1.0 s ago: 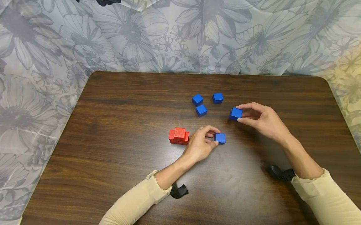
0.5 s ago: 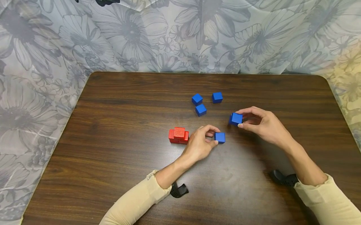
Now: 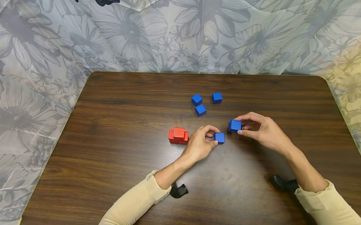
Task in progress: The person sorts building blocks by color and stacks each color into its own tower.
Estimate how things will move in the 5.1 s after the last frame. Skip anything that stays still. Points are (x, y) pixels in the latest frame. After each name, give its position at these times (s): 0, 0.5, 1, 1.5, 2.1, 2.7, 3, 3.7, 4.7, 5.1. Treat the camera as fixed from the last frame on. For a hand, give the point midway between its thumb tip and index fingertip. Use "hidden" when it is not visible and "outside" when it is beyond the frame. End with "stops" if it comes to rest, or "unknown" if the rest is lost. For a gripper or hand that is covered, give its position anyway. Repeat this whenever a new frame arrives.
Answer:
blue block: (235, 126) (233, 133) (232, 136) stops
right hand: (242, 127) (241, 133) (239, 136) (237, 138) (236, 139) (236, 139) (235, 138) (237, 125) (235, 112) (232, 105)

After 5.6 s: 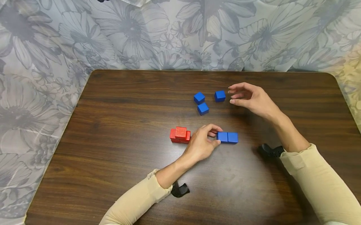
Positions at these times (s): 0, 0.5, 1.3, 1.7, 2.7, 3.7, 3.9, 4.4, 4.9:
blue block: (220, 96) (220, 96) (220, 96) (220, 97) (222, 98) (228, 102) (230, 103) (231, 109) (231, 116)
right hand: (235, 94) (232, 92) (227, 94) (227, 95) (229, 96) (237, 101) (238, 102) (240, 109) (241, 116)

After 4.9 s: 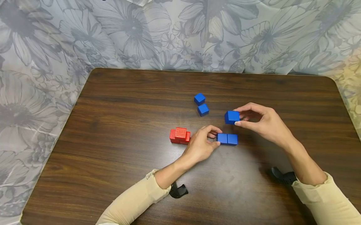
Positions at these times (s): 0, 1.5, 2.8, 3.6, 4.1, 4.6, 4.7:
blue block: (232, 117) (229, 132) (225, 137) stops
right hand: (241, 118) (238, 133) (233, 138) (232, 138) (232, 137) (233, 135) (234, 134)

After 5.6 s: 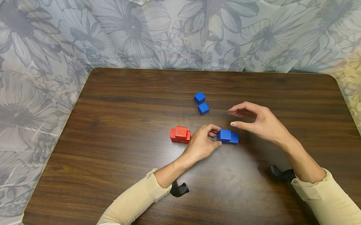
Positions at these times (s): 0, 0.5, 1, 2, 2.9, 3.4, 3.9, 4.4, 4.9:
blue block: (204, 109) (204, 109) (204, 109) (204, 109) (204, 109) (204, 109) (205, 108) (208, 109) (211, 110)
right hand: (236, 117) (233, 111) (226, 106) (217, 103) (212, 106) (211, 107) (212, 107) (216, 108) (219, 108)

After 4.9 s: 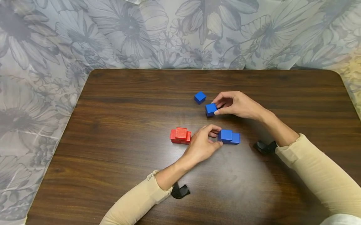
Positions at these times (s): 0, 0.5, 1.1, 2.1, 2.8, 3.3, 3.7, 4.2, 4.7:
blue block: (211, 110) (217, 110) (224, 109) (238, 122) (241, 130) (239, 134) stops
right hand: (220, 108) (226, 109) (235, 109) (249, 123) (252, 131) (248, 135) (248, 136) stops

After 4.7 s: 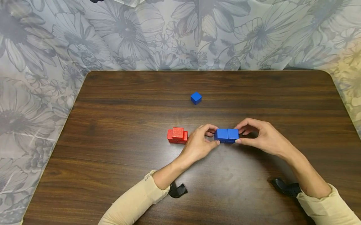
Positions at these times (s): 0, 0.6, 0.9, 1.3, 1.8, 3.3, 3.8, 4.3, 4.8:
right hand: (241, 137) (239, 136) (241, 129) (242, 118) (237, 110) (216, 90) (207, 91) (203, 92) (202, 95)

